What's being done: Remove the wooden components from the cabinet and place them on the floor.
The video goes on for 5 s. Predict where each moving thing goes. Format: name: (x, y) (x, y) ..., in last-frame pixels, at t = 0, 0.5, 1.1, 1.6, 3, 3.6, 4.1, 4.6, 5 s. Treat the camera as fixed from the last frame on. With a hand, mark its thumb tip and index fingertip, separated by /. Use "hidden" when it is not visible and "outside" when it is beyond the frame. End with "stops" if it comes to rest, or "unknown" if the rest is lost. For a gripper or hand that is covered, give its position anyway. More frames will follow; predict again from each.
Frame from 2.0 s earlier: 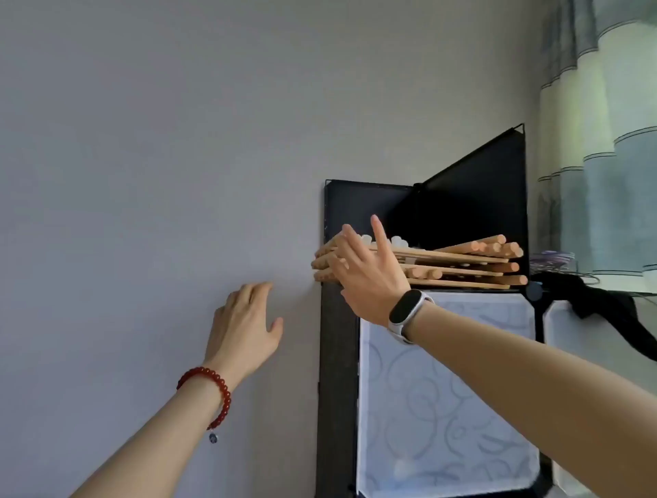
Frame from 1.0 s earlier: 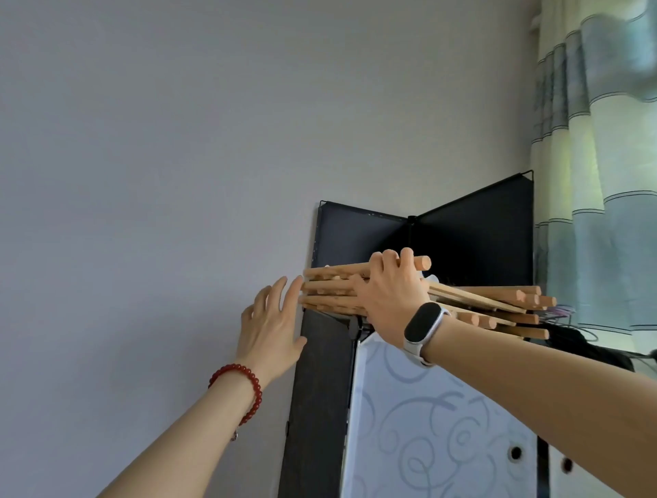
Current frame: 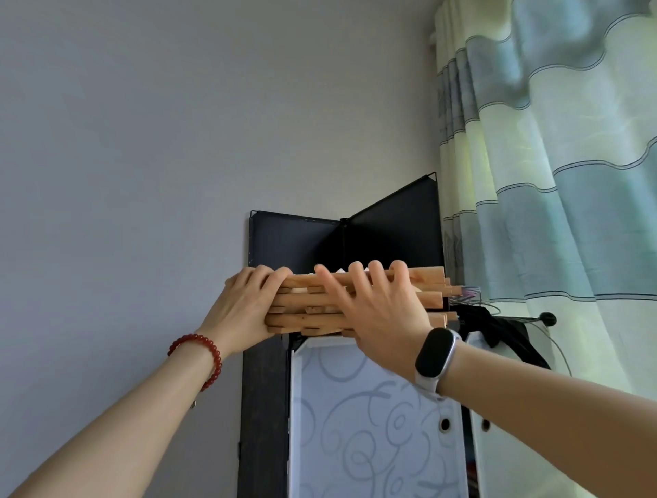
slatted wooden shelf panel: (339, 279) (344, 269) (367, 292) (380, 297) hidden hidden hidden hidden hidden
slatted wooden shelf panel: (328, 300) (344, 290) (367, 315) (381, 325) hidden hidden hidden hidden hidden
slatted wooden panel with loose sticks: (328, 321) (344, 314) (367, 342) (381, 351) hidden hidden hidden hidden hidden
pile of white plastic connectors: (338, 281) (334, 279) (367, 280) (380, 283) hidden hidden hidden hidden hidden
left hand: (281, 327)/(289, 275) (296, 332)/(305, 253) (328, 347)/(318, 277) (334, 353)/(328, 280) unknown
right hand: (351, 320)/(319, 254) (390, 322)/(372, 251) (419, 349)/(401, 270) (433, 356)/(416, 273) unknown

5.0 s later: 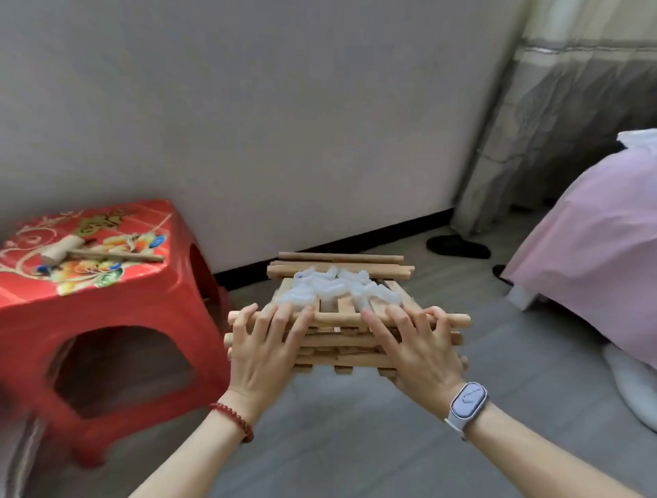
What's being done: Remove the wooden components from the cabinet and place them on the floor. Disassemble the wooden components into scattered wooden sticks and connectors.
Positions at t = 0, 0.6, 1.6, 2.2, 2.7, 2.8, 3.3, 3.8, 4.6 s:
slatted wooden shelf panel: (344, 300) (337, 376) (334, 415) stops
slatted wooden shelf panel: (342, 340) (340, 417) (336, 473) (355, 486) stops
slatted wooden panel with loose sticks: (342, 360) (339, 437) (333, 486) outside stops
bundle of wooden sticks: (341, 263) (334, 337) (335, 344) (328, 339) stops
small wooden mallet: (97, 254) (97, 254) (97, 254) (97, 254) (98, 256) (100, 260) (208, 231) (422, 285) (395, 347)
pile of white plastic connectors: (337, 287) (329, 363) (326, 394) (322, 398) stops
left hand: (279, 324)/(300, 298) (296, 421)/(311, 391) (289, 466)/(292, 444) (96, 248)/(106, 248) (95, 296)/(93, 288) (93, 291)/(97, 294) (139, 271)/(140, 271) (361, 318)/(357, 321) (345, 374)/(328, 362)
right hand: (389, 363)/(369, 301) (372, 428)/(351, 392) (348, 467)/(342, 453) (220, 250)/(220, 270) (143, 262)/(143, 256) (146, 264)/(144, 262) (232, 237)/(236, 246) (454, 298)/(449, 303) (409, 358)/(407, 352)

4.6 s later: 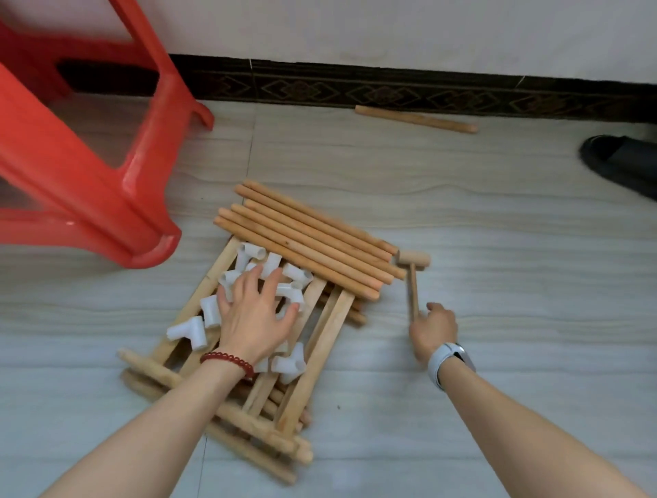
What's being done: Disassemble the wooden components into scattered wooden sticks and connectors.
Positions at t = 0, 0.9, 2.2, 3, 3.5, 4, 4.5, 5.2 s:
slatted wooden shelf panel: (282, 334) (282, 334) (282, 334) (282, 334) (282, 334) (282, 334) (262, 324) (165, 347)
bundle of wooden sticks: (313, 234) (305, 219) (296, 237) (414, 233) (488, 340) (499, 358) (462, 365) (462, 365)
pile of white plastic connectors: (251, 303) (251, 303) (251, 303) (251, 303) (251, 303) (251, 303) (251, 303) (112, 362)
left hand: (293, 298)/(278, 263) (296, 326)/(274, 265) (290, 333)/(280, 260) (270, 331)/(299, 277) (336, 362)/(354, 320) (302, 373)/(315, 334) (229, 369)/(210, 309) (107, 358)/(61, 327)
right hand: (425, 318)/(430, 305) (359, 258)/(362, 241) (369, 305)/(360, 288) (438, 315)/(448, 306) (495, 409)/(518, 378) (447, 361)/(455, 344) (310, 321)/(309, 322) (204, 336)/(205, 328)

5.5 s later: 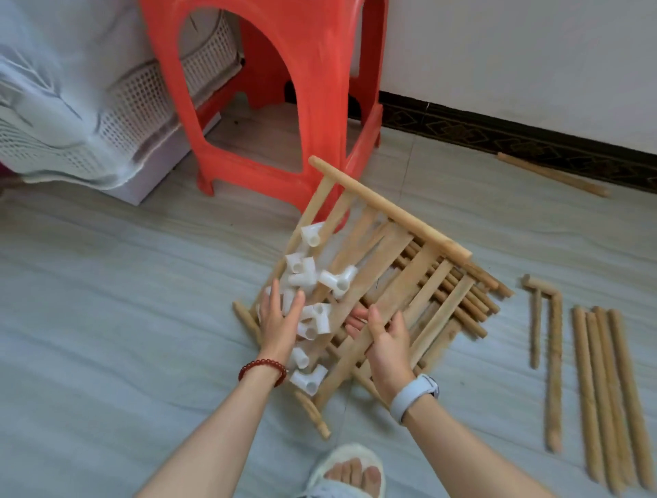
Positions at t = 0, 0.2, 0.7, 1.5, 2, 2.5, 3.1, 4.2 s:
slatted wooden shelf panel: (349, 287) (310, 267) (209, 311) (147, 383) (278, 191) (442, 270) (420, 265) (443, 313)
slatted wooden shelf panel: (426, 303) (426, 303) (426, 303) (426, 303) (426, 303) (426, 303) (433, 285) (444, 327)
pile of white plastic connectors: (306, 303) (288, 308) (228, 345) stops
left hand: (301, 288)/(276, 273) (276, 275)/(251, 273) (116, 316)/(164, 303) (50, 398)/(26, 394) (167, 198)/(166, 179) (352, 312)/(331, 317) (368, 294)/(333, 264) (354, 314)/(348, 311)
right hand: (370, 306)/(364, 300) (346, 306)/(340, 304) (301, 339)/(281, 327) (247, 377)/(237, 361) (349, 251)/(334, 246) (498, 292)/(490, 295) (460, 300)/(462, 319) (521, 334)/(521, 329)

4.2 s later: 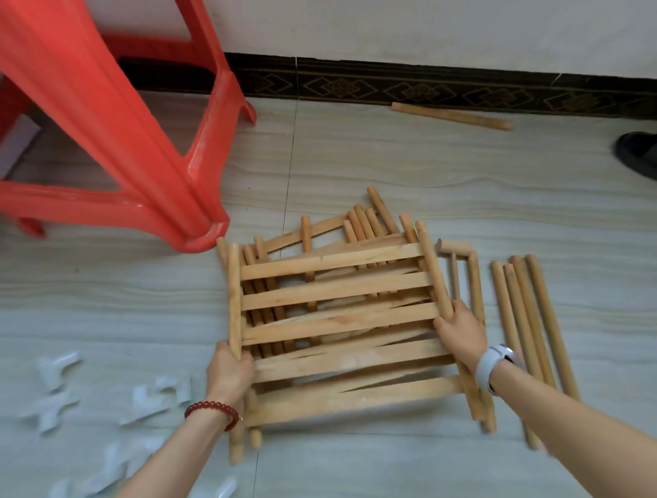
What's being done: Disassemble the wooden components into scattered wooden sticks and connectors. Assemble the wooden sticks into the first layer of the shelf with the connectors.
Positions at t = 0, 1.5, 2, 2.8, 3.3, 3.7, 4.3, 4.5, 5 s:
slatted wooden shelf panel: (344, 320) (335, 387) (338, 346) (312, 384) outside outside (352, 398) (350, 400) (348, 420)
slatted wooden shelf panel: (344, 341) (334, 411) (342, 373) stops
left hand: (243, 348)/(239, 344) (227, 397)/(224, 390) (236, 352)/(238, 349) (172, 396)/(183, 398) unknown
right hand: (437, 316)/(438, 308) (440, 397)/(444, 390) (443, 359)/(443, 355) (433, 391)/(441, 356) unknown

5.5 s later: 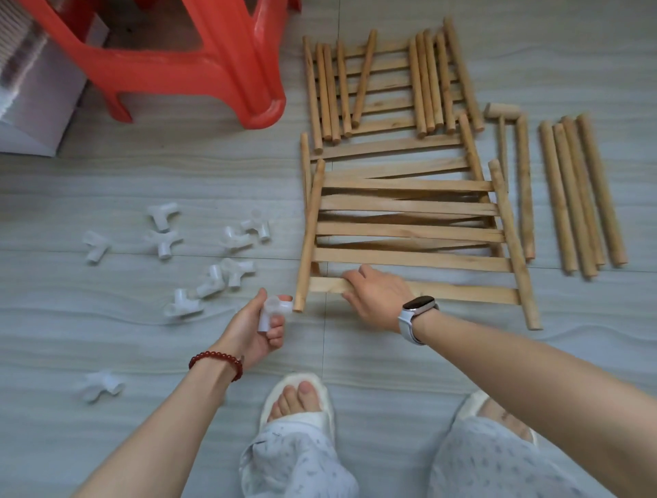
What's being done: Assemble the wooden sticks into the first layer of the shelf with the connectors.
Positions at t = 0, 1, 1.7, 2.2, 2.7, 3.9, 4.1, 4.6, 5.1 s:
white three-way plastic connector: (273, 311) (282, 297) (284, 312) (292, 298) (275, 314) (288, 319) stops
left hand: (266, 289)/(288, 300) (280, 285)/(295, 300) (297, 316)/(298, 314) (287, 289)/(295, 305) (272, 300)/(281, 309) (288, 309)/(289, 303) (288, 306)/(293, 299) (285, 306)/(290, 302) (283, 299)/(302, 303)
right hand: (342, 286)/(343, 270) (334, 273)/(337, 259) stops

